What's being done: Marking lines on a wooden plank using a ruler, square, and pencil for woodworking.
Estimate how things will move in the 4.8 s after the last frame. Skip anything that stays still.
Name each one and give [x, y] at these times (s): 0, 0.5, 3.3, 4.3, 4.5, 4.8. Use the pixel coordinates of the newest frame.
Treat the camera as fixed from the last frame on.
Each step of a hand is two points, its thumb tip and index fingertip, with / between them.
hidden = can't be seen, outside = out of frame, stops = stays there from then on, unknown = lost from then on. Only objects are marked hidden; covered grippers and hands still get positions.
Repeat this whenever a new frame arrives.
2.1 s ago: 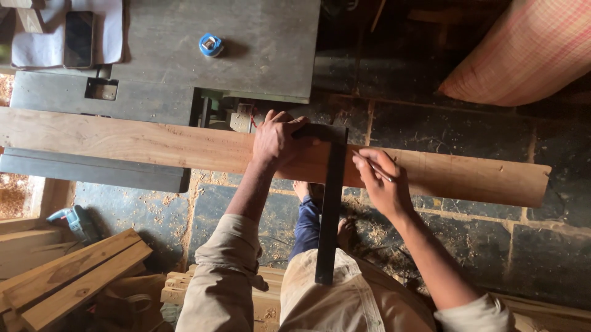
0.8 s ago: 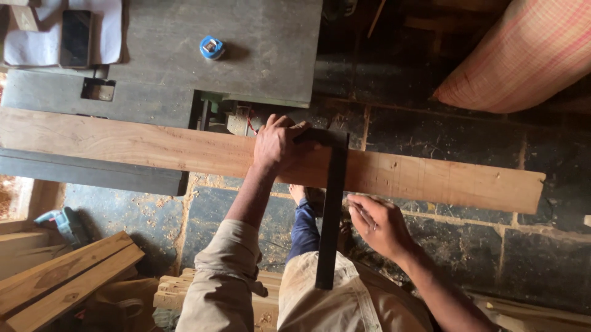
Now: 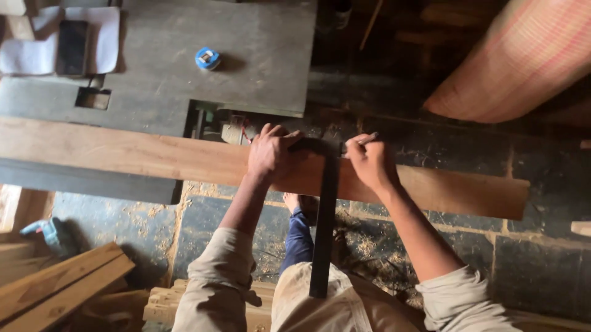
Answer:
long wooden plank: [233, 164] [233, 164] [346, 161] [309, 152] [312, 156] [307, 159]
black metal try square: [328, 203] [329, 200] [490, 183] [479, 231] [470, 248] [446, 234]
dark pencil: [362, 142] [365, 245] hidden hidden hidden hidden
left hand: [308, 156]/[304, 135] [311, 154]/[301, 132] [332, 198]/[347, 126] [274, 159]/[300, 137] [284, 156]/[304, 143] [284, 162]/[309, 146]
right hand: [351, 144]/[351, 158] [348, 238]/[344, 239] [431, 222]/[435, 229] [411, 256]/[418, 268] [404, 269]/[408, 281] [392, 268]/[397, 280]

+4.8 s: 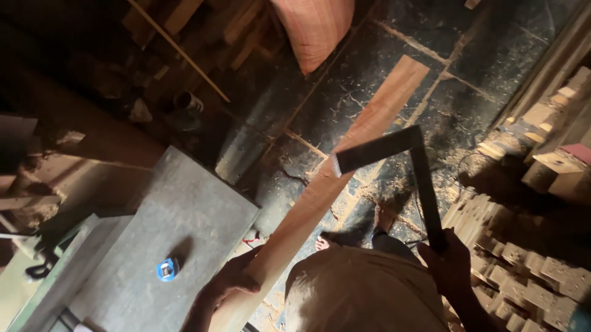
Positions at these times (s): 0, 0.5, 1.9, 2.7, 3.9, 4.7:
long wooden plank: [277, 255] [308, 220] stops
black metal try square: [421, 169] [321, 231] [320, 206] [320, 207] [324, 204] [323, 194]
dark pencil: hidden hidden [352, 221] [349, 221] [348, 222] [358, 207]
left hand: [258, 293]/[266, 247] [287, 266]/[265, 253] [299, 234]/[293, 227] [299, 237]/[293, 229] [302, 231]/[294, 222] [307, 221]/[301, 214]
right hand: [421, 243]/[436, 247] [366, 237]/[367, 222] [343, 215]/[338, 207] [340, 217]/[335, 208] [342, 217]/[338, 211] [350, 203]/[346, 195]

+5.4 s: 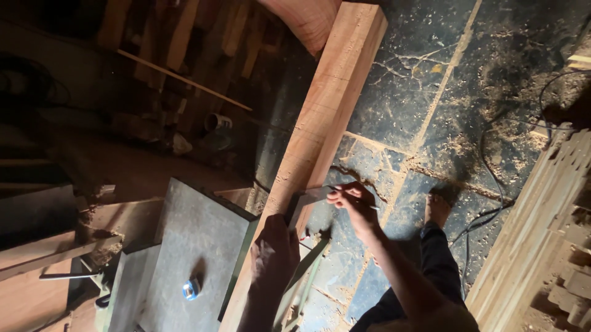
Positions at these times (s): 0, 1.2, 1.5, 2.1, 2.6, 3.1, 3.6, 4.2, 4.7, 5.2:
black metal try square: [309, 196] [330, 149] [329, 150] [326, 153] [320, 160] [325, 152] [319, 152] [318, 157] [300, 152] [333, 260]
dark pencil: [354, 198] [383, 197] [378, 186] [366, 170] [366, 175] [365, 160] [352, 148] [352, 162] [364, 150] hidden
left hand: [295, 229]/[284, 223] [314, 182]/[302, 173] [311, 185]/[300, 175] [308, 186]/[297, 182] [306, 191]/[297, 185] [309, 180]/[300, 176] [310, 181]/[300, 176] [308, 184]/[298, 181] [292, 180]/[285, 175] [323, 284]/[319, 278]
right hand: [339, 193]/[334, 190] [372, 194]/[368, 193] [366, 183]/[361, 179] [355, 167]/[349, 161] [358, 174]/[352, 169] [355, 159]/[349, 153] [343, 146]/[336, 142] [337, 151]/[336, 153] [351, 150]/[350, 147] [358, 184]/[357, 181]

